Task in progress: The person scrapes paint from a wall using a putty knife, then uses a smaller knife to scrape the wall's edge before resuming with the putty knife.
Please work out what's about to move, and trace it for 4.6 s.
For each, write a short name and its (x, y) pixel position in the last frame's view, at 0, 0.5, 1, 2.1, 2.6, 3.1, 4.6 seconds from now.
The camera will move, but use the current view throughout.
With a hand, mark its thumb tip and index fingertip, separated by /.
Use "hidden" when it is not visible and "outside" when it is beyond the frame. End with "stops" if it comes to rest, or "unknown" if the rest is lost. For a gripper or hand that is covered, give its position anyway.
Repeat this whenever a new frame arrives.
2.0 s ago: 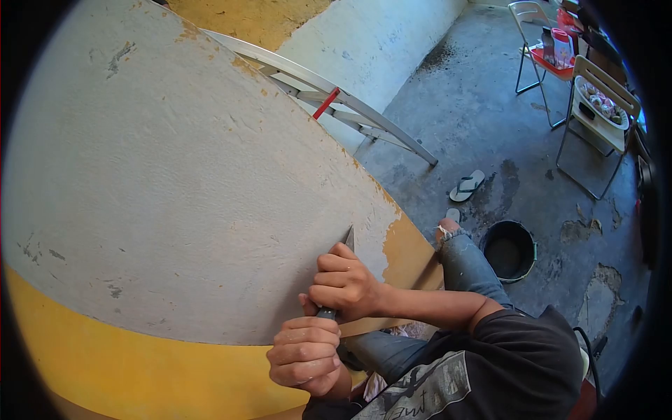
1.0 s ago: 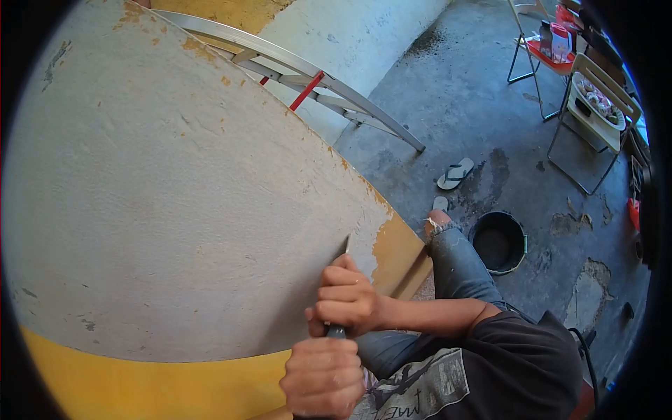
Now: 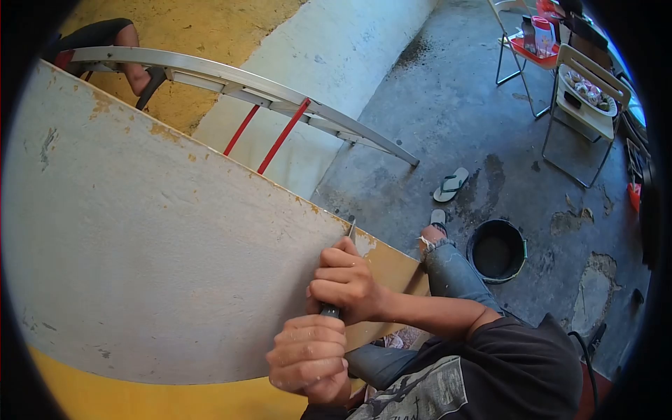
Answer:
metal putty knife with dark green handle: (337, 278) (340, 280) (344, 280) (346, 281) (352, 285) (358, 292) (357, 292)
left hand: (338, 370)/(342, 367) (335, 362)/(338, 363) (359, 354)/(351, 362) (369, 358)/(363, 363) (391, 358)/(389, 362) (388, 362)/(386, 358) (378, 343)/(379, 344)
right hand: (308, 302)/(334, 300) (308, 301)/(333, 302) (315, 299)/(340, 296) (318, 292)/(339, 294) (324, 300)/(344, 298) (332, 308)/(346, 300) (324, 294)/(345, 286)

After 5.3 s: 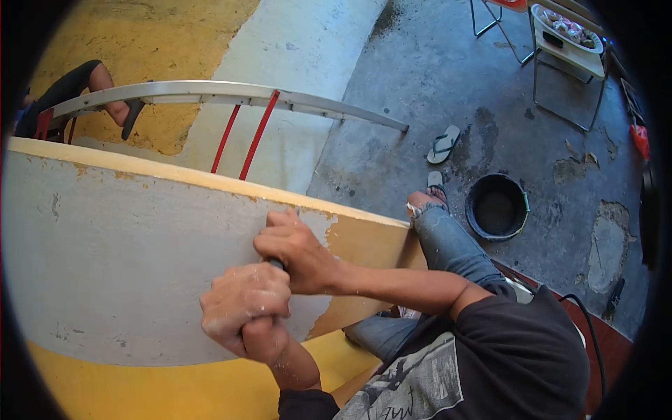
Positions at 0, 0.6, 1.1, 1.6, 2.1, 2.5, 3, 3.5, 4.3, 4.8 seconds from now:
metal putty knife with dark green handle: (276, 261) (282, 263) (282, 263) (288, 264) (298, 264) (307, 262) (311, 262) (314, 261) (332, 291) hidden
left hand: (269, 302)/(278, 304) (278, 312)/(284, 306) (274, 303)/(281, 301) (286, 306)/(293, 303) (301, 303)/(307, 299) (309, 298)/(315, 298) (319, 300)/(325, 299) (319, 300)/(325, 298) (365, 343)/(363, 340) (370, 366)/(373, 365)
right hand: (268, 269)/(283, 258) (268, 272)/(284, 262) (273, 271)/(287, 262) (281, 271)/(297, 261) (288, 269)/(303, 260) (295, 272)/(312, 263) (301, 273)/(316, 263) (302, 270)/(319, 260) (326, 292)/(335, 281) (423, 253)/(415, 232)

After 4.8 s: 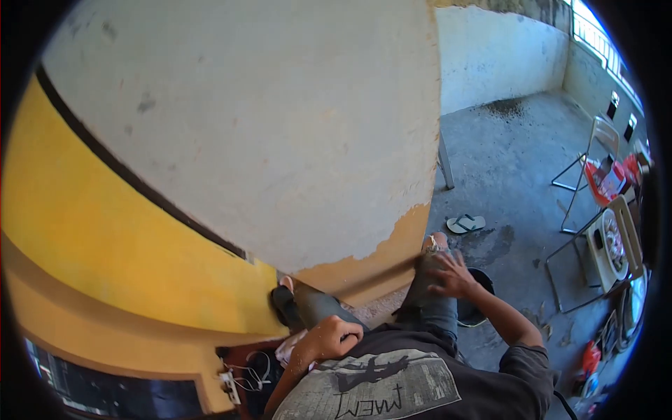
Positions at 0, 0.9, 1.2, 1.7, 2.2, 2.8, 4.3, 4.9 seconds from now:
metal putty knife with dark green handle: hidden hidden hidden (383, 299) (364, 301) (370, 291) (374, 277) (375, 276)
left hand: (356, 340)/(357, 340) (364, 331)/(369, 332) (356, 319)/(364, 318) (357, 303)/(367, 327) (353, 311)/(365, 309) (369, 287)/(371, 278) (373, 271)/(372, 268) (372, 269)/(371, 265)
right hand: (435, 280)/(439, 262) (361, 338)/(345, 315) (368, 328)/(357, 311) (393, 314)/(381, 299) (388, 328)/(378, 315) (375, 308)/(375, 316) (382, 288)/(380, 287) (383, 285)/(380, 293)

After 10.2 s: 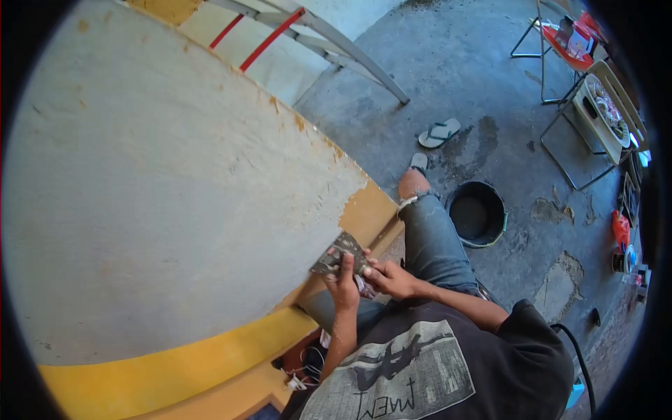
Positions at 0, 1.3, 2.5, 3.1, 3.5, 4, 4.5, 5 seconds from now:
metal putty knife with dark green handle: (352, 259) (357, 257) (362, 255) (367, 263) (362, 260) stops
left hand: (349, 255)/(345, 247) (351, 252)/(344, 242) (358, 250)/(352, 240) (359, 259)/(360, 251) (355, 256)/(356, 249) (357, 255)/(356, 249) (354, 253)/(351, 245) (354, 250)/(348, 242)
right hand: (367, 270)/(373, 285) (370, 268)/(372, 276) (377, 267)/(382, 285) (384, 270)/(384, 278) (379, 267)/(379, 273) stops

